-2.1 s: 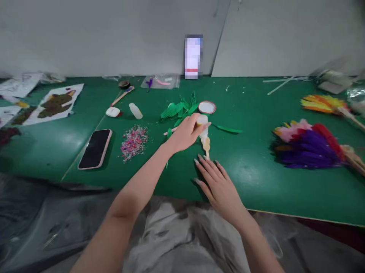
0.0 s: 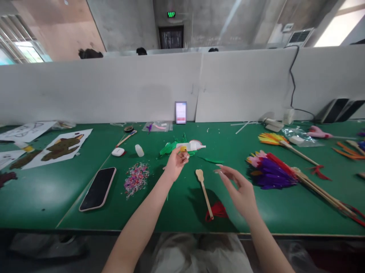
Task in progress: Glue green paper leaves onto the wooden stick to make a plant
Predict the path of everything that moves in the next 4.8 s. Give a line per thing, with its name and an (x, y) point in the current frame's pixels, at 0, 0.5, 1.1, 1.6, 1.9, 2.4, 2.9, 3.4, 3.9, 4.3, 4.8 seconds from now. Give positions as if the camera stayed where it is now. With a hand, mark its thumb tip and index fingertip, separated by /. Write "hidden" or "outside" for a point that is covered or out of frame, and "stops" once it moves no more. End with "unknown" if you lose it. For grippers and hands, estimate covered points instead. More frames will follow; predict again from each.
white glue bottle with yellow label: (187, 148) (181, 145) (187, 149) (216, 145) (221, 149) stops
green feather leaf: (172, 168) (172, 168) (172, 168) (172, 168) (172, 168) (171, 170) (181, 158) (191, 168) (191, 172) (190, 174) (191, 175)
left hand: (183, 146)/(183, 150) (176, 144)/(179, 147) (181, 150)/(186, 151) (188, 153)/(188, 155) (171, 151)/(168, 151) (171, 174)/(165, 163) (179, 161)/(175, 158) (187, 168)/(183, 168) (188, 170)/(183, 169) (189, 172)/(180, 171) (190, 173)/(183, 171)
right hand: (222, 175)/(220, 168) (203, 160)/(202, 166) (192, 159)/(190, 149) (216, 144)/(216, 144) (220, 147)/(222, 149) (231, 141)/(238, 139) (217, 145)/(217, 152) (203, 171)/(214, 183) (199, 176)/(211, 186) (198, 178)/(210, 186) (199, 181)/(209, 186)

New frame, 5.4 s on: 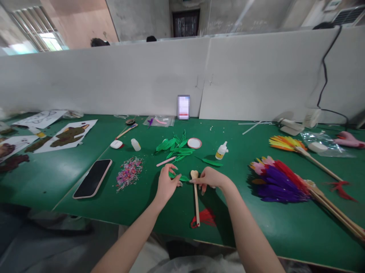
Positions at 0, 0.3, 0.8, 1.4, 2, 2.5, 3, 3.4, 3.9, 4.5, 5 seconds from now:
green feather leaf: hidden (181, 156) (181, 156) (181, 156) (185, 154) (198, 153) (204, 149) (186, 153) (193, 152) (170, 139) (169, 138)
left hand: (181, 173)/(176, 170) (177, 171)/(173, 167) (157, 152)/(156, 150) (174, 164)/(177, 158) (178, 155)/(177, 160) (182, 154)/(184, 160) (191, 168)/(187, 173) (194, 176)/(193, 182) (193, 170)/(188, 177) (180, 149)/(177, 157) (177, 148)/(177, 158)
right hand: (190, 182)/(200, 189) (189, 183)/(203, 190) (189, 182)/(203, 190) (200, 154)/(202, 166) (200, 153)/(199, 164) (195, 154)/(197, 166) (203, 150)/(202, 159) (189, 164)/(193, 168) (191, 157)/(194, 159) (233, 142)/(228, 149) (207, 165)/(208, 165)

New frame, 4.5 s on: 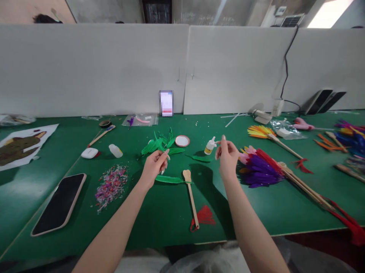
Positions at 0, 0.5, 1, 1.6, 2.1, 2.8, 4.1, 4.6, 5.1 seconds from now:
green feather leaf: (158, 143) (157, 142) (153, 144) (151, 141) hidden hidden hidden hidden hidden
green feather leaf: (200, 159) (198, 161) (198, 159) (193, 155) (189, 158) (189, 167) (172, 161) (169, 158) (170, 159)
left hand: (169, 151)/(167, 160) (166, 151)/(167, 161) (157, 152)/(154, 163) (154, 151)/(152, 160) (165, 156)/(166, 154) (185, 175)/(183, 177) (166, 157)/(164, 162) (163, 152)/(161, 156) (170, 155)/(168, 160)
right hand: (223, 137)/(218, 145) (197, 162)/(199, 162) (197, 163)/(197, 159) (192, 156)/(193, 160) (193, 153)/(195, 158) (189, 155)/(189, 158) (187, 169)/(191, 176) (188, 174)/(188, 178) (179, 174)/(182, 180)

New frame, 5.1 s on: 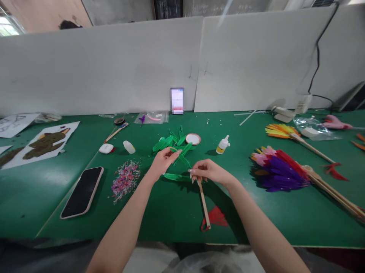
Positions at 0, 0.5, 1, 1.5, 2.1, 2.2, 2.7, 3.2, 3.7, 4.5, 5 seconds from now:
left hand: (181, 153)/(179, 157) (188, 159)/(187, 162) (181, 153)/(179, 159) (189, 160)/(186, 165) (189, 164)/(188, 167) (189, 165)/(187, 168) (188, 162)/(189, 165) (187, 160)/(187, 165) (189, 161)/(189, 165) (190, 160)/(189, 165) (188, 159)/(187, 163)
right hand: (190, 172)/(193, 178) (191, 175)/(192, 179) (191, 165)/(189, 172) (185, 176)/(188, 179) (187, 178)/(188, 180) (188, 179)/(189, 180) (189, 180)/(190, 180) (188, 182)/(190, 181) (187, 175)/(189, 182) (188, 184)/(189, 182) (188, 183)/(188, 180)

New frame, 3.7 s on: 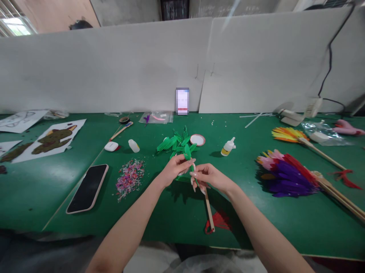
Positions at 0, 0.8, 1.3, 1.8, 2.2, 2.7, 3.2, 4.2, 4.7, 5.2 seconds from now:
left hand: (195, 161)/(193, 166) (195, 161)/(193, 166) (193, 159)/(192, 163) (194, 160)/(192, 165) (193, 159)/(191, 164) (193, 160)/(192, 165) (197, 160)/(195, 158) (198, 162)/(199, 160) stops
right hand: (191, 176)/(194, 182) (193, 185)/(193, 183) (193, 183)/(193, 181) (192, 174)/(194, 182) (193, 175)/(195, 181) (195, 183)/(196, 183) (190, 175)/(193, 177) (191, 177)/(195, 181) (192, 182)/(196, 182) (191, 183)/(196, 183)

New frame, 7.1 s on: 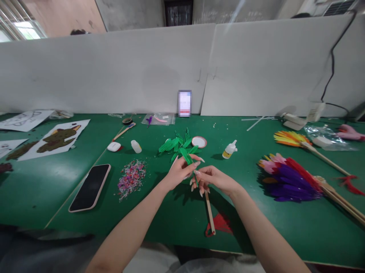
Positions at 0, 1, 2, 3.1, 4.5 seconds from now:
right hand: (196, 174)/(194, 184) (197, 190)/(197, 188) (193, 178)/(194, 187) (191, 179)/(197, 182) (191, 172)/(194, 178)

